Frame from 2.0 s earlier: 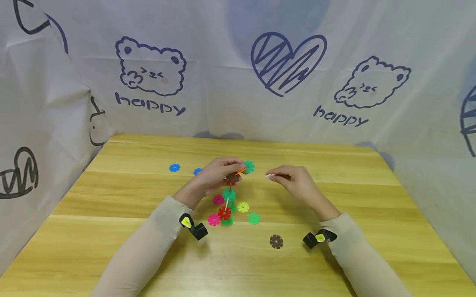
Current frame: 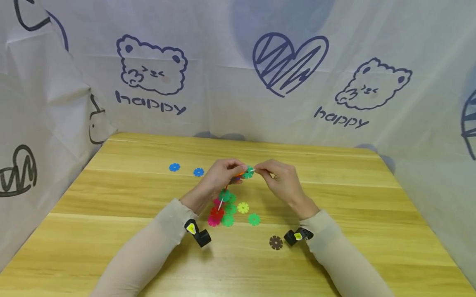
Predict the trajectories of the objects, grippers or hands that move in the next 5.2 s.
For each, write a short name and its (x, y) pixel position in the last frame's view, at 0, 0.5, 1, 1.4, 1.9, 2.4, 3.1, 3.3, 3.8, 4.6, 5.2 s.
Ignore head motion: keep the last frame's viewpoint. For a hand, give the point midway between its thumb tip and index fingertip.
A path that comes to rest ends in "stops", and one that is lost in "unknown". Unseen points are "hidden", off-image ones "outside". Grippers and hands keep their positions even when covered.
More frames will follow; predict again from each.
chain of interlocking snowflake discs: (227, 188) (229, 187) (229, 186) (228, 186) (229, 187) (230, 190) (229, 190) (227, 192) (227, 194) (230, 191) (232, 199)
white snowflake disc: (254, 171) (253, 163) (252, 161) (252, 162) (254, 163) (257, 168) (258, 172) (256, 174) (255, 177) (256, 171) (250, 177)
light green snowflake disc: (254, 220) (254, 220) (254, 220) (254, 219) (259, 192) (270, 169) (267, 170) (265, 171) (265, 174) (264, 167) (257, 172)
right hand: (253, 168) (255, 180) (250, 210) (250, 216) (256, 188) (268, 165) (265, 164) (264, 166) (262, 169) (265, 163) (259, 166)

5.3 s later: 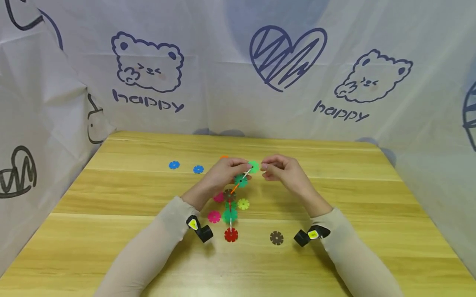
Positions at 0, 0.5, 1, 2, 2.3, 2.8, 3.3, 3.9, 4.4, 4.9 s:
chain of interlocking snowflake discs: (231, 196) (229, 198) (232, 199) (225, 208) (221, 215) (207, 219) (198, 217) (198, 217) (197, 220) (199, 221)
white snowflake disc: (247, 173) (239, 172) (242, 173) (233, 182) (229, 185) (218, 190) (210, 187) (209, 187) (209, 190) (209, 192)
light green snowflake disc: (253, 167) (244, 165) (246, 166) (238, 174) (233, 178) (223, 182) (216, 179) (213, 180) (214, 183) (214, 184)
brown snowflake disc: (276, 238) (276, 238) (276, 236) (275, 223) (266, 199) (244, 172) (225, 172) (223, 176) (223, 179) (223, 180)
left hand: (249, 165) (242, 164) (244, 165) (236, 174) (230, 179) (220, 182) (213, 179) stops
right hand: (259, 164) (265, 207) (269, 231) (271, 221) (262, 196) (244, 168) (227, 169) (225, 173) (223, 177) (222, 178)

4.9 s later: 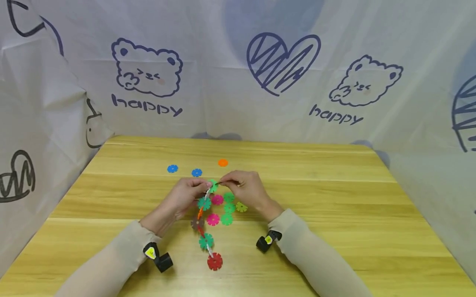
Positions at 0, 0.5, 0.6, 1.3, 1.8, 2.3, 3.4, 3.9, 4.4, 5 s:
chain of interlocking snowflake discs: (198, 224) (196, 224) (196, 225) (196, 223) (203, 221) (197, 213) (196, 217) (203, 218) (199, 220) (204, 220)
left hand: (212, 184) (212, 185) (213, 185) (215, 182) (216, 178) (215, 175) (215, 176) (216, 172) (219, 176) (220, 177)
right hand: (221, 180) (220, 182) (220, 181) (222, 180) (225, 176) (224, 177) (224, 177) (227, 172) (234, 191) (238, 198)

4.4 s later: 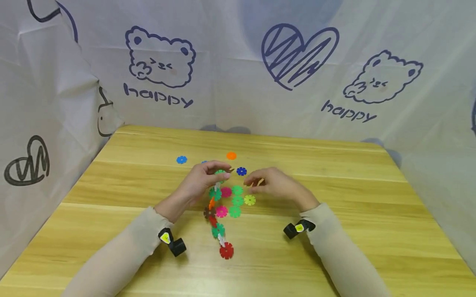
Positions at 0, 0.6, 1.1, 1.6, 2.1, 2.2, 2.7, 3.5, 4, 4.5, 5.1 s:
white snowflake disc: (217, 186) (219, 186) hidden hidden hidden hidden hidden (210, 199) stops
light green snowflake disc: (220, 173) (220, 173) (218, 177) (219, 180) (219, 179) (219, 179) (219, 178) (213, 189) stops
yellow snowflake disc: (250, 200) (252, 197) (246, 172) (241, 173) (239, 175) (239, 175) (236, 173) (227, 177) stops
light green snowflake disc: (237, 191) (237, 191) (237, 191) (237, 191) (237, 191) (237, 191) (237, 191) (237, 191) (237, 191) (242, 177) (240, 174)
right hand: (244, 186) (247, 192) (246, 169) (241, 170) (241, 172) (240, 172) (236, 170) (234, 179) (233, 187) (237, 178) (237, 172)

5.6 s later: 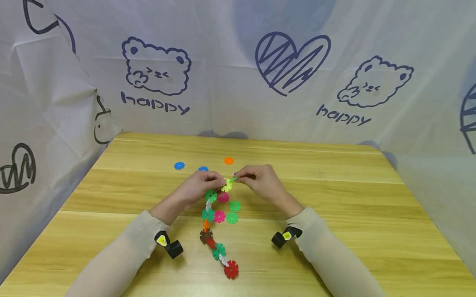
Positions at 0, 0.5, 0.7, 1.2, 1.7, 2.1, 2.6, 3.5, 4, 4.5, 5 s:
chain of interlocking snowflake discs: (206, 225) (202, 225) (203, 223) (204, 223) (204, 225) (205, 223) (199, 221) (194, 226) (195, 227) (200, 221) (204, 223)
light green snowflake disc: (211, 196) (211, 197) (209, 194) (206, 193) (206, 196) (208, 195) hidden hidden hidden (203, 198) (202, 203)
yellow snowflake disc: (227, 186) (226, 187) (222, 183) (220, 182) (221, 182) (220, 184) hidden hidden hidden (219, 188) (213, 188)
light green snowflake disc: (234, 179) (233, 181) (229, 176) (226, 175) (226, 177) (227, 174) (225, 174) (228, 181) (227, 182) (226, 183) (218, 181)
light green snowflake disc: (235, 206) (235, 206) (235, 206) (235, 206) (234, 207) (236, 206) (237, 180) (237, 180) (236, 180) (234, 179) (224, 174)
left hand: (224, 182) (225, 181) (221, 178) (223, 172) (225, 175) (226, 174) (225, 175) (229, 183) (229, 178) (224, 173) (222, 172)
right hand: (233, 178) (232, 178) (233, 173) (233, 201) (233, 204) (233, 202) (236, 177) (236, 175) (235, 173) (234, 171) (234, 185)

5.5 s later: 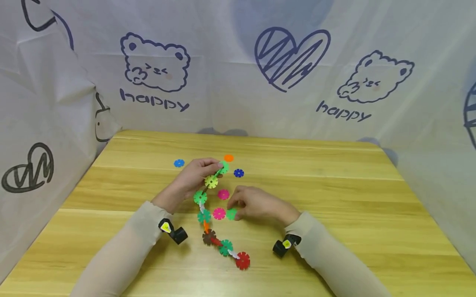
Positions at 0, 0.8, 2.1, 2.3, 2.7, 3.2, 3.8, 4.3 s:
chain of interlocking snowflake discs: (204, 217) (213, 220) (234, 223) (231, 227) (228, 225) (221, 223) (219, 219) (229, 217)
white snowflake disc: (202, 208) (210, 211) (228, 216) (225, 220) (222, 220) (213, 219) (212, 215) (221, 213)
light green snowflake disc: (200, 197) (207, 201) (222, 207) (219, 211) (216, 211) (206, 213) (204, 209) (214, 207)
brown snowflake disc: (205, 189) (211, 193) (224, 198) (221, 202) (217, 202) (205, 204) (203, 200) (212, 198)
yellow snowflake disc: (211, 181) (217, 184) (225, 188) (224, 191) (219, 192) (204, 194) (201, 190) (212, 188)
light green snowflake disc: (217, 173) (221, 175) (228, 179) (227, 182) (220, 183) (204, 184) (200, 181) (211, 179)
light green snowflake disc: (224, 167) (227, 168) (232, 170) (231, 173) (222, 172) (204, 173) (199, 171) (210, 169)
light green snowflake disc: (232, 214) (240, 175) (240, 174) (239, 177) (232, 175) (216, 175) (210, 172) (221, 169)
pink snowflake disc: (223, 195) (223, 195) (223, 195) (223, 195) (223, 195) (223, 195) (228, 192) (239, 170)
left hand: (222, 165) (225, 166) (229, 170) (229, 172) (230, 170) (214, 173) (211, 171) (220, 168)
right hand: (230, 211) (241, 174) (240, 175) (238, 177) (231, 176) (227, 188) (225, 192) (237, 166)

